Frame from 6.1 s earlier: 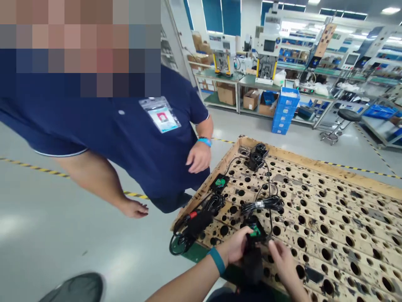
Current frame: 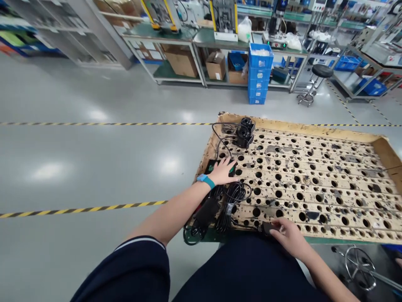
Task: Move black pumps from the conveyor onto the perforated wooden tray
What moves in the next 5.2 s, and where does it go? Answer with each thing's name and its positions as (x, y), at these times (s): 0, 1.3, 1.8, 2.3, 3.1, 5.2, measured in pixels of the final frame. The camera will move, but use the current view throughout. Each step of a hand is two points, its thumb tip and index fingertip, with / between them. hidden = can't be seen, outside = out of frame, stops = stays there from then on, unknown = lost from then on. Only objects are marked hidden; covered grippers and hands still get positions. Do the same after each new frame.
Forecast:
left hand: (238, 181)/(237, 164) (235, 188)/(232, 178) (234, 188)/(232, 175) (234, 199)/(230, 184) (225, 203)/(223, 195) unknown
right hand: (272, 233)/(271, 227) (242, 223)/(241, 220) (255, 214)/(260, 216) (234, 187)/(240, 191) (239, 187)/(240, 196) outside

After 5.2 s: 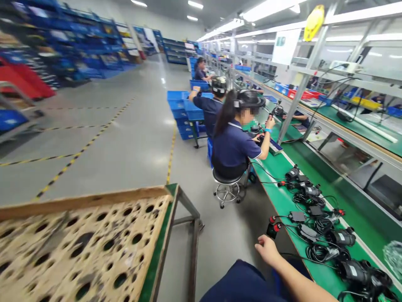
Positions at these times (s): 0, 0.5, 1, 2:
black pump with cabled controller and adapter: (293, 175) (293, 175) (293, 175) (297, 168)
right hand: (258, 245)/(258, 241) (289, 197)/(290, 199) (290, 170)/(294, 176) (298, 162)/(295, 165)

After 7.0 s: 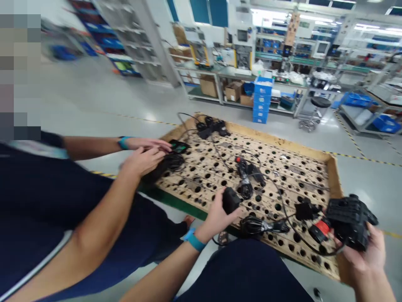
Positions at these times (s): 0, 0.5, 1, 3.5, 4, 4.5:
black pump with cabled controller and adapter: (349, 221) (319, 209) (352, 222) (392, 204) (329, 163) (320, 152)
left hand: (237, 208)/(227, 188) (221, 204)/(241, 211) (229, 207)/(242, 209) (269, 195)/(261, 177) (249, 213)/(241, 201) (242, 205)/(238, 199)

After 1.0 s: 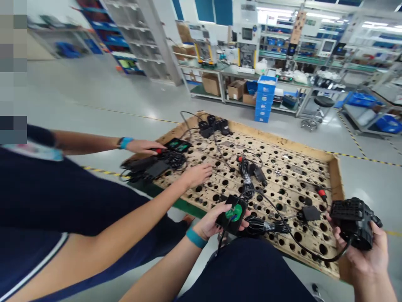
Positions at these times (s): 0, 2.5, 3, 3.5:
black pump with cabled controller and adapter: (354, 222) (395, 205) (332, 164) (323, 152)
left hand: (231, 205)/(244, 207) (271, 194)/(263, 176) (251, 211)/(243, 199) (243, 204)/(239, 198)

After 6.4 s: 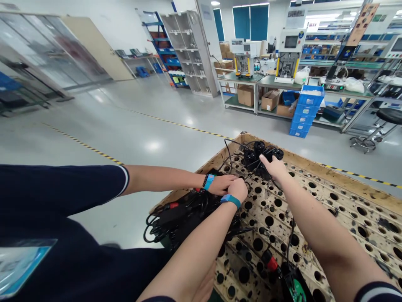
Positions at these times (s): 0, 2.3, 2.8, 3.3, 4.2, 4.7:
black pump with cabled controller and adapter: (270, 159) (275, 164) (271, 159) (278, 165) (272, 163) (272, 164)
left hand: (232, 195)/(241, 188) (231, 202)/(243, 187) (235, 200)/(242, 185) (257, 199)/(252, 194) (251, 198)/(253, 193) (245, 201)/(240, 203)
right hand: (257, 161)/(268, 159) (276, 172)/(275, 174) (285, 218)/(286, 209) outside outside/(299, 285) unknown

